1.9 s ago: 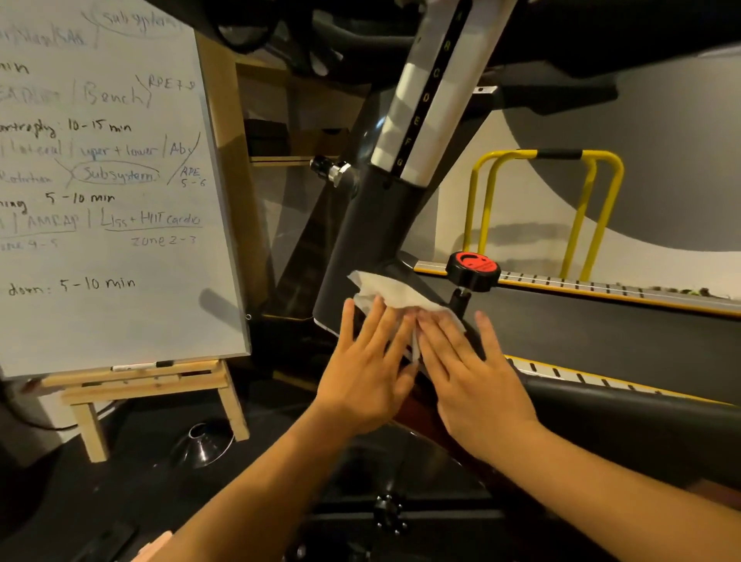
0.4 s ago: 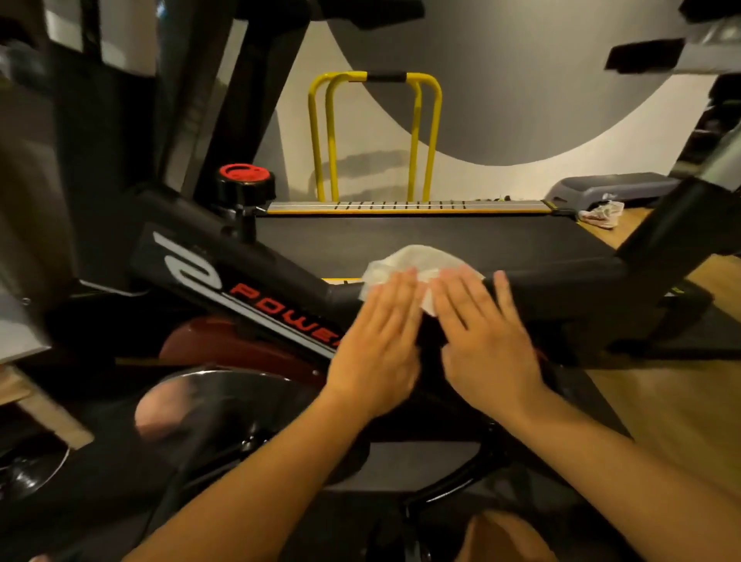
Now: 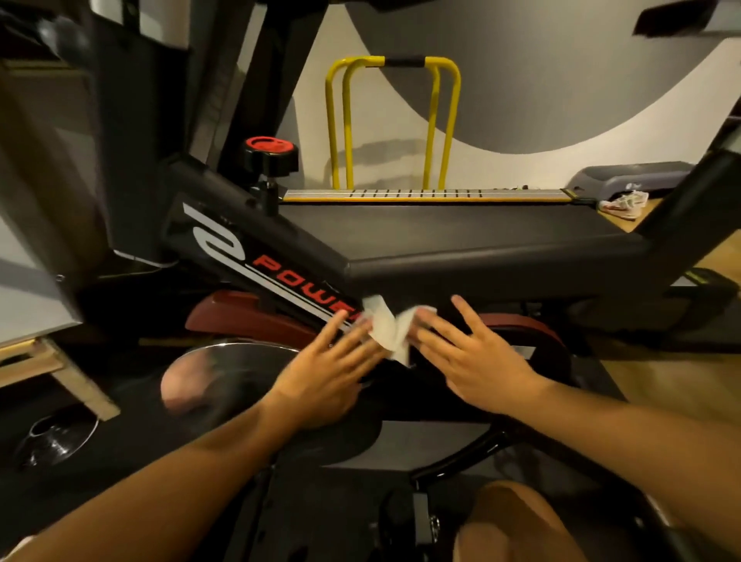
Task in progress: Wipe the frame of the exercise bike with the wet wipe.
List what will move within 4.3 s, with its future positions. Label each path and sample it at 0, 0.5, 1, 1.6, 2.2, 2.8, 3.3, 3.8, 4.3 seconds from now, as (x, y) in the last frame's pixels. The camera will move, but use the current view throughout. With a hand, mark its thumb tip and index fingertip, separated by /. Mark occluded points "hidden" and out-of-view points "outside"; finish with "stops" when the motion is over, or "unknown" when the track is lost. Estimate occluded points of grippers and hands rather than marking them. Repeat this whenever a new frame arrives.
white wet wipe: (396, 328) (430, 329) (550, 314) (604, 310) (618, 310) (455, 299) (422, 358) (417, 325) (442, 305)
left hand: (355, 384)/(377, 339) (380, 364)/(408, 328) (515, 354)/(537, 303) (552, 350)/(594, 308) (549, 345)/(604, 310) (411, 350)/(432, 303) (395, 407)/(393, 359) (413, 378)/(399, 327) (428, 350)/(434, 300)
right hand: (448, 367)/(417, 328) (476, 373)/(446, 334) (569, 360)/(558, 318) (581, 337)/(596, 301) (583, 333)/(605, 299) (461, 333)/(463, 289) (482, 393)/(452, 351) (472, 349)/(449, 308) (479, 355)/(462, 309)

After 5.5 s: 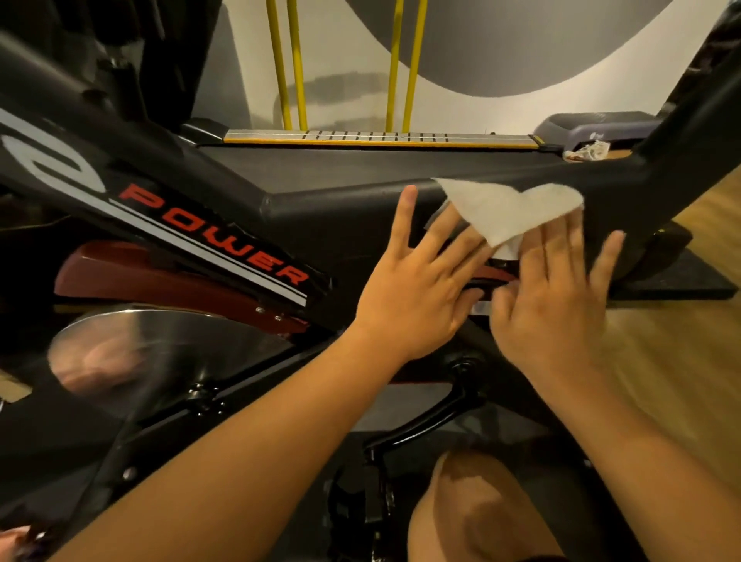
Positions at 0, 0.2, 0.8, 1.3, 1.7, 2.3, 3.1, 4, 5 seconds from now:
white wet wipe: (507, 212) (465, 231) (588, 224) (630, 249) (573, 267) (562, 274) (563, 293) (318, 331) (380, 238)
left hand: (481, 285)/(492, 222) (435, 295)/(443, 237) (525, 287)/(589, 237) (576, 310)/(623, 252) (534, 354)/(568, 280) (583, 329)/(533, 252) (538, 247)/(565, 264) (262, 309)/(297, 303) (330, 194)/(347, 204)
right hand: (515, 283)/(537, 216) (468, 298)/(483, 233) (546, 269)/(558, 232) (616, 278)/(639, 237) (622, 244)/(586, 251) (599, 269)/(582, 268) (620, 241)/(593, 250) (360, 330)/(363, 276) (417, 221)/(456, 224)

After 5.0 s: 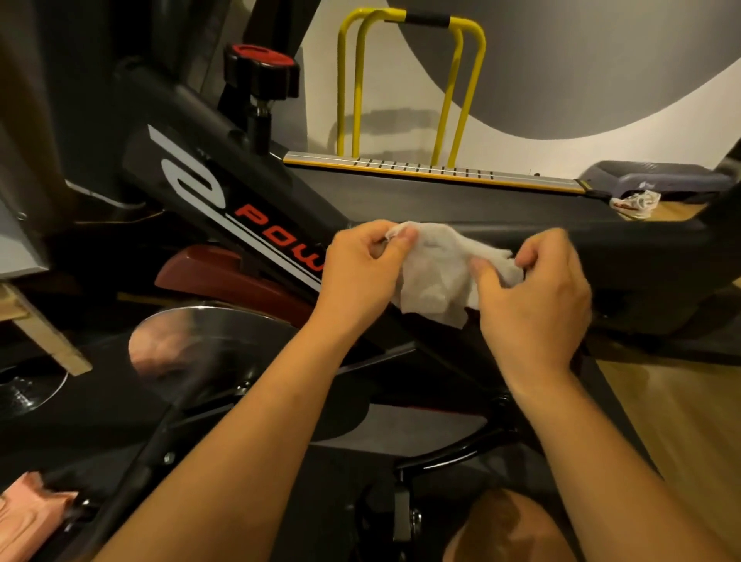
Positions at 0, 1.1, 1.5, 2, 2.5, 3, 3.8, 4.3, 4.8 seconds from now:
white wet wipe: (446, 270) (421, 301) (384, 314) (445, 358) (393, 336) (479, 390) (551, 367) (582, 394) (556, 378)
left hand: (407, 227)/(418, 237) (351, 253)/(364, 262) (323, 378)/(348, 390) (381, 370)/(385, 374) (366, 377)/(384, 376) (421, 355)/(428, 367) (414, 413)/(450, 369) (438, 405)/(485, 367) (475, 410)/(518, 384)
right hand: (481, 259)/(519, 265) (441, 292)/(430, 291) (404, 312)/(394, 309) (454, 364)/(455, 351) (406, 326)/(395, 322) (489, 356)/(497, 395) (524, 381)/(523, 358) (557, 410)/(554, 388) (533, 397)/(527, 370)

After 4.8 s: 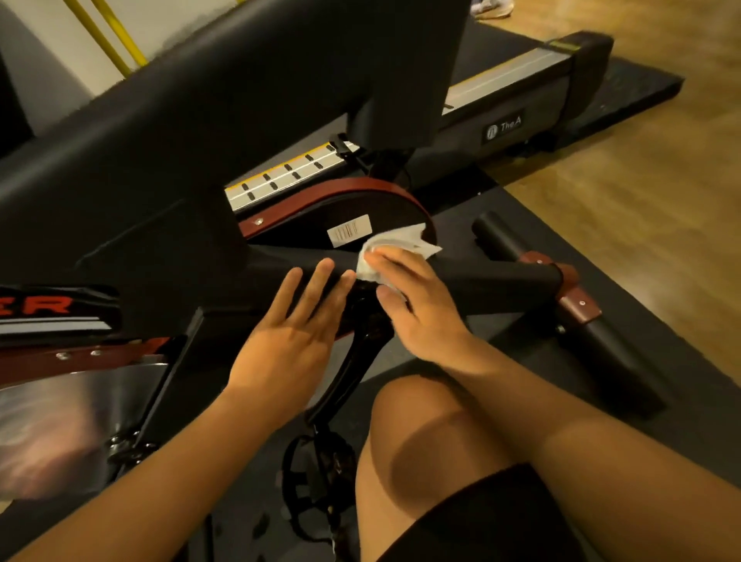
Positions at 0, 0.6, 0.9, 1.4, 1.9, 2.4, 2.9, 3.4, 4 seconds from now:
white wet wipe: (397, 247) (484, 255) (556, 256) (521, 257) (450, 268) (462, 291) (452, 302) (498, 288) (510, 292)
left hand: (322, 336)/(351, 282) (376, 325)/(429, 259) (376, 327)/(432, 259) (368, 308)/(431, 260) (362, 303)/(390, 233) (334, 310)/(317, 204) (336, 310)/(332, 214) (335, 309)/(343, 219) (345, 308)/(362, 231)
right hand: (378, 284)/(369, 255) (468, 279)/(469, 258) (531, 262)/(520, 262) (503, 291)/(514, 255) (451, 269)/(458, 273) (444, 308)/(440, 315) (448, 302)/(456, 313) (484, 300)/(488, 303) (496, 302)/(496, 303)

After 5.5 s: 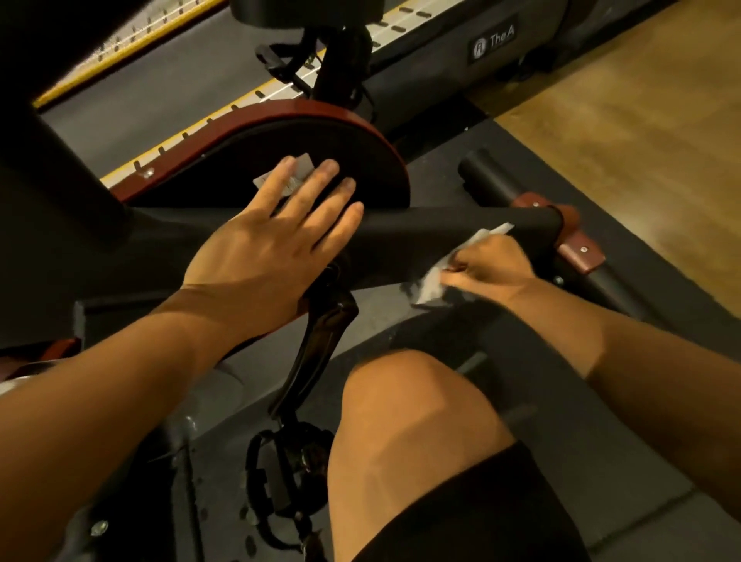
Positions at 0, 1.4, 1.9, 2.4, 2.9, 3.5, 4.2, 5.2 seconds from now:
white wet wipe: (454, 264) hidden (325, 229) (266, 269) (211, 362) (239, 343) (266, 409) (311, 350)
left hand: (331, 282)/(363, 193) (333, 273)/(366, 199) (210, 336)/(240, 284) (186, 388)/(190, 353) (146, 387)/(163, 361) (143, 371)/(159, 358) (150, 374)/(166, 358) (259, 380)/(249, 321)

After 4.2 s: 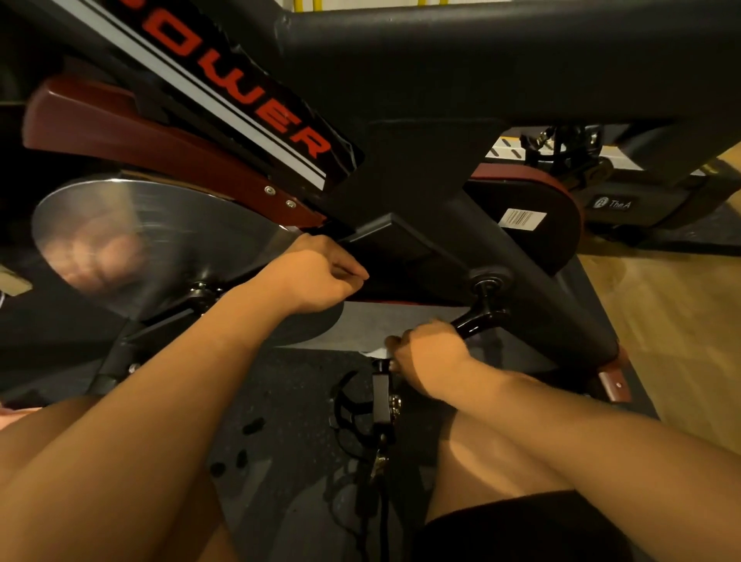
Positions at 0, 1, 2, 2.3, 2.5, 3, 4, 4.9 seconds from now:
white wet wipe: (377, 352) (463, 329) (486, 299) (491, 297) (486, 287) (492, 305) (505, 324) (393, 356)
left hand: (356, 279)/(369, 275) (421, 327)/(428, 286) (464, 321)/(480, 313) (470, 325)/(483, 295) (470, 322)/(479, 279) (464, 341)/(472, 312) (457, 339)/(468, 319) (378, 359)/(368, 368)
right hand: (396, 366)/(401, 346) (509, 318)/(489, 311) (480, 306)/(485, 283) (504, 306)/(499, 297) (490, 278)/(491, 299) (493, 310)/(510, 297) (471, 325)/(497, 305) (388, 368)/(392, 359)

